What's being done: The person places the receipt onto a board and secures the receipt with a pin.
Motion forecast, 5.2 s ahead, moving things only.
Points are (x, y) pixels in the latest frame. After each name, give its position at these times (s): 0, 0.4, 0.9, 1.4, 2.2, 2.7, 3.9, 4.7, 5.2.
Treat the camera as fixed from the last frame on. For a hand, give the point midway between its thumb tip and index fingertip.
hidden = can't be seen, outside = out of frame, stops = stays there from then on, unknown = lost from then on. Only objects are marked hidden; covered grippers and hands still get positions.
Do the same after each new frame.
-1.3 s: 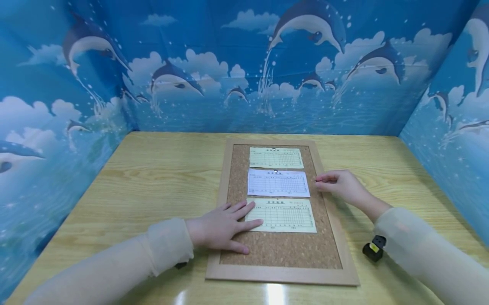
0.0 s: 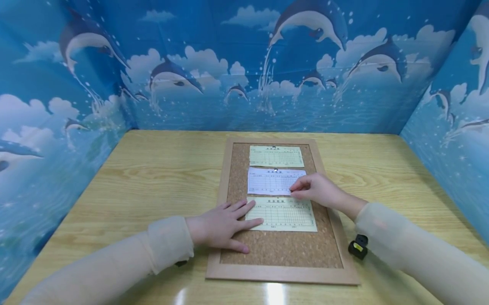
small metal thumbtack: (290, 192) (284, 193) (278, 195) stops
right hand: (290, 195) (284, 194) (278, 197) stops

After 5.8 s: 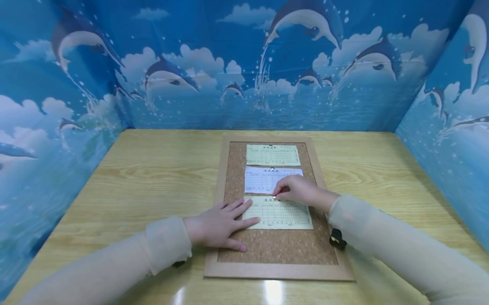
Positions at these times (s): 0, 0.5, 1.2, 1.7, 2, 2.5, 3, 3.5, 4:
right hand: (274, 199) (275, 206) (274, 210) stops

